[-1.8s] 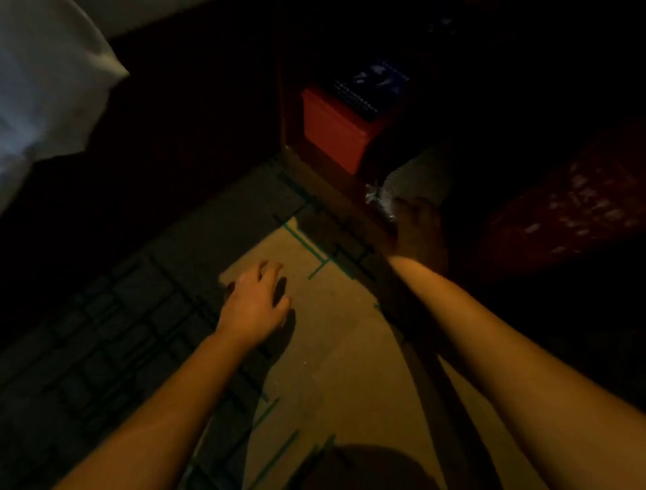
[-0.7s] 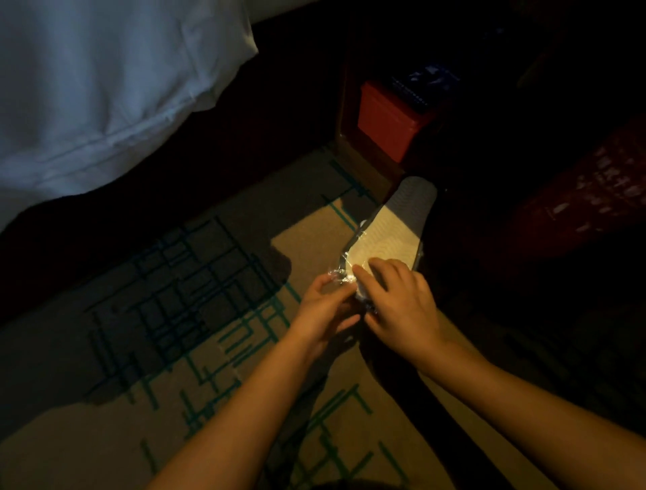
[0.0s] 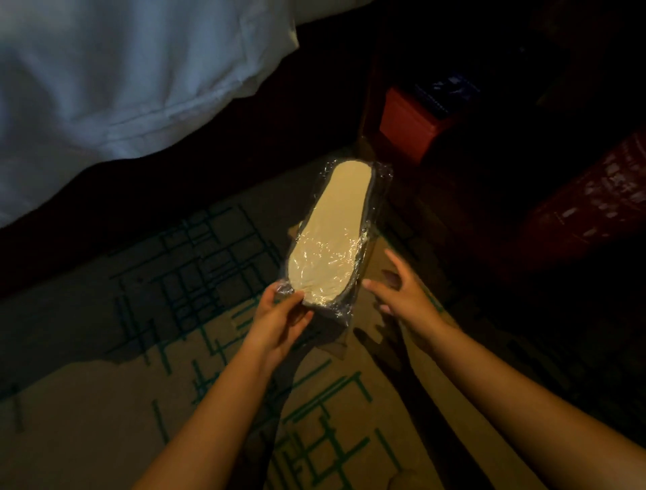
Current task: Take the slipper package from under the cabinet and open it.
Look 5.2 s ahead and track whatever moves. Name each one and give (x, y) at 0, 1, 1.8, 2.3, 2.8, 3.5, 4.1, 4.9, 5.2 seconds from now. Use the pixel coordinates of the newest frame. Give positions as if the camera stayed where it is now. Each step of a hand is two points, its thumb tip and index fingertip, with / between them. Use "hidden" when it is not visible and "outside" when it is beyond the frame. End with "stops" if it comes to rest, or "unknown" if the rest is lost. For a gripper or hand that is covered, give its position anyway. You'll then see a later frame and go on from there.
white slipper with grey trim: (332, 234) (317, 273) (308, 276) (311, 275) (316, 283) (316, 284) (316, 283) (306, 289) (279, 305)
clear plastic wrapper: (333, 238) (316, 274) (307, 281) (310, 280) (312, 290) (313, 290) (314, 288) (328, 262) (314, 250)
left hand: (303, 293)/(295, 280) (301, 356)/(300, 325) (274, 388)/(277, 381) (315, 401)/(306, 357) (247, 429)/(248, 405) (279, 349)/(281, 349) (284, 340)/(283, 338) (264, 354)/(264, 345) (252, 370)/(252, 360)
right hand: (361, 280)/(384, 248) (326, 323)/(304, 291) (314, 316)/(297, 286) (311, 315)/(298, 284) (306, 324)/(298, 289) (306, 327)/(299, 291) (304, 323)/(302, 282) (355, 252)/(357, 247) (351, 243)/(361, 246)

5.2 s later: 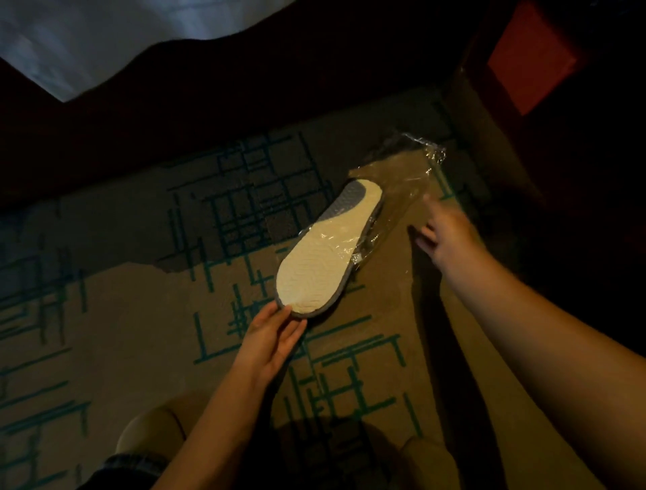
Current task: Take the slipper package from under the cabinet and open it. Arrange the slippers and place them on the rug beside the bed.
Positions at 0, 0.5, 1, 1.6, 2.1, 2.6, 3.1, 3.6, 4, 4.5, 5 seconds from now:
white slipper with grey trim: (328, 250) (352, 248) (344, 270) (294, 270) (311, 257) (317, 253) (322, 253) (309, 237) (277, 239) (283, 240) (288, 236)
white slipper with grey trim: hidden hidden hidden hidden hidden hidden hidden (336, 245) (347, 235) (353, 234) (352, 222)
clear plastic wrapper: (376, 198) (390, 186) (409, 157) (413, 178) (410, 175) (445, 168) stops
left hand: (290, 308)/(292, 298) (320, 305)/(318, 301) (295, 326)/(297, 312) (256, 333)/(258, 319) (285, 305)/(257, 284) (325, 323)/(300, 265) (316, 305)/(293, 274) (322, 300)/(297, 278) (253, 297)/(265, 302) (271, 305)/(244, 255) (309, 304)/(300, 262)
right hand: (421, 197)/(429, 203) (371, 245)/(373, 249) (411, 214)/(413, 210) (433, 219)/(446, 211) (388, 241)/(392, 210) (453, 246)/(450, 203) (346, 272)/(344, 271) (352, 271)/(359, 247) (377, 258)/(378, 243) (366, 283)/(365, 228) (370, 294)/(356, 246)

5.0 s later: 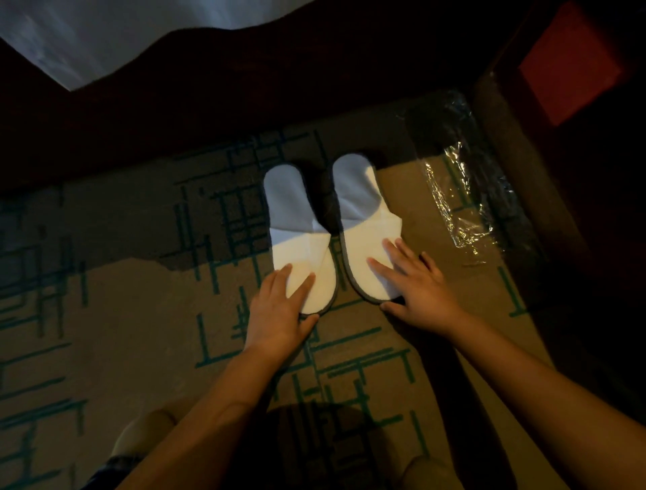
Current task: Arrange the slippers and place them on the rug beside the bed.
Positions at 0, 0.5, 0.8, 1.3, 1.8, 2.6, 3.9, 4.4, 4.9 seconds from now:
white slipper with grey trim: (299, 239) (301, 234) (304, 226) (304, 209) (302, 209) (246, 229) (299, 215) (302, 201) (302, 201)
white slipper with grey trim: (366, 228) (369, 219) (366, 206) (366, 192) (374, 180) (303, 211) (367, 193) (368, 182) (367, 181)
left hand: (318, 312)/(310, 268) (322, 309)/(314, 263) (326, 302)/(317, 258) (316, 262)/(296, 224) (321, 283)/(318, 256) (235, 270)/(238, 265) (336, 265)/(318, 223) (338, 253)/(321, 210) (338, 252)/(321, 210)
right hand: (380, 305)/(369, 255) (374, 294)/(363, 248) (375, 280)/(363, 237) (371, 249)/(386, 195) (395, 199)/(391, 194) (321, 241)/(345, 233) (365, 253)/(357, 205) (366, 244)/(359, 196) (366, 242)/(358, 194)

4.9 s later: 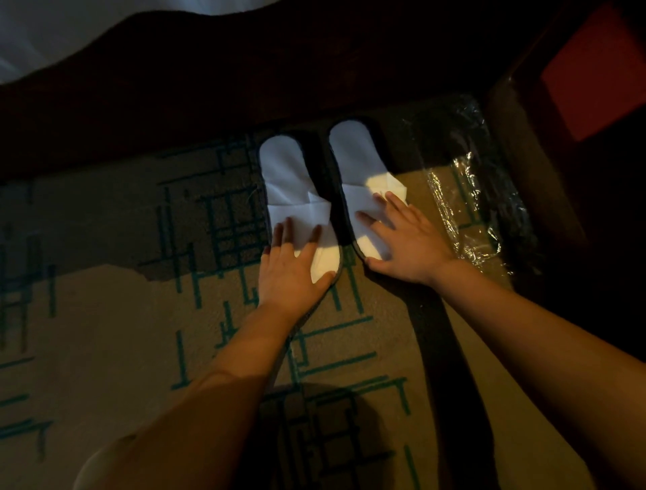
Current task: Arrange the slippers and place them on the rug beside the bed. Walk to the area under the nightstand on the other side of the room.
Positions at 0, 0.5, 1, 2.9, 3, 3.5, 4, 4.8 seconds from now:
left hand: (333, 268)/(317, 221) (302, 278)/(289, 237) unknown
right hand: (365, 258)/(358, 205) (355, 260)/(365, 225) unknown

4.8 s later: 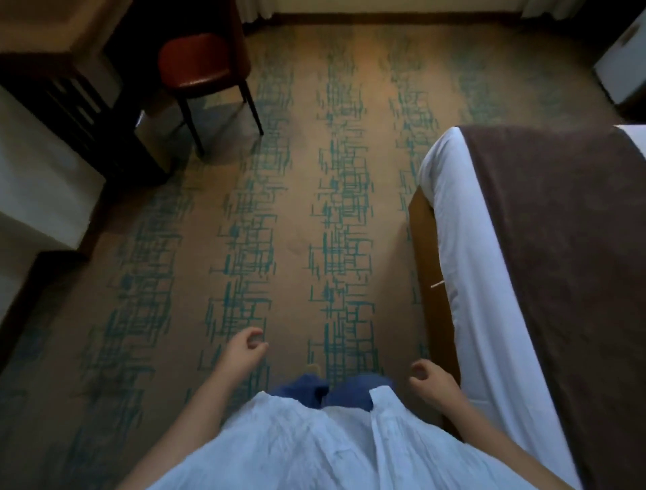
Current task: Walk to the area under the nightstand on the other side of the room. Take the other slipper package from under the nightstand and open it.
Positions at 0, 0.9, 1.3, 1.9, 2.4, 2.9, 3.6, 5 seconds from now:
left hand: (266, 346)/(262, 335) (334, 104)/(332, 107) (394, 23)/(392, 27) (489, 9)/(488, 13) outside/(574, 5) outside outside (625, 165)/(643, 157)
right hand: (408, 379)/(411, 368) (416, 85)/(418, 90) (455, 65)/(457, 72) (557, 33)/(557, 43) (620, 24)/(619, 36) outside outside outside

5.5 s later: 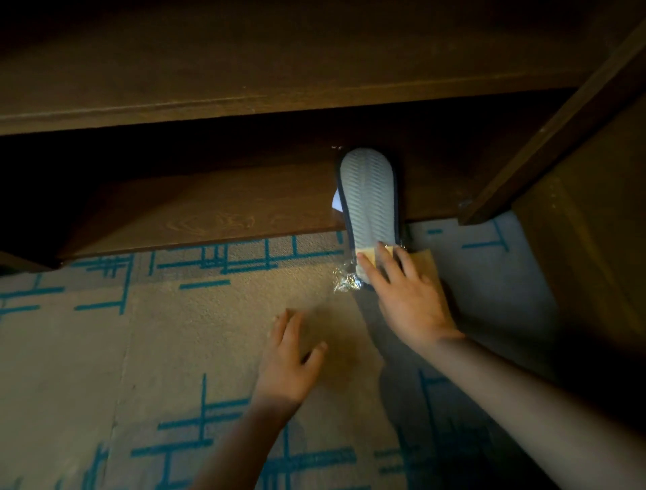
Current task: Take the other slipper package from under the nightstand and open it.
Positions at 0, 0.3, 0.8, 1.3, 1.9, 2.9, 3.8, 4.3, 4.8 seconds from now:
plastic-wrapped pair of slippers: (369, 214) (351, 270) (354, 318) (370, 290) (364, 290) (323, 306) (317, 331) (334, 311) (364, 323)
left hand: (323, 339)/(298, 302) (336, 327)/(336, 321) (331, 369)/(330, 349) (334, 372)/(329, 335) (332, 365)/(337, 360) (320, 340)/(314, 326) (330, 343)/(325, 339) (343, 321)/(343, 277) (358, 347)/(358, 300)
right hand: (381, 297)/(364, 247) (372, 346)/(343, 302) (385, 335)/(383, 321) (385, 331)/(386, 299) (381, 326)/(378, 296) (358, 340)/(352, 308) (374, 376)/(375, 363) (383, 349)/(387, 343) (437, 387)/(438, 366)

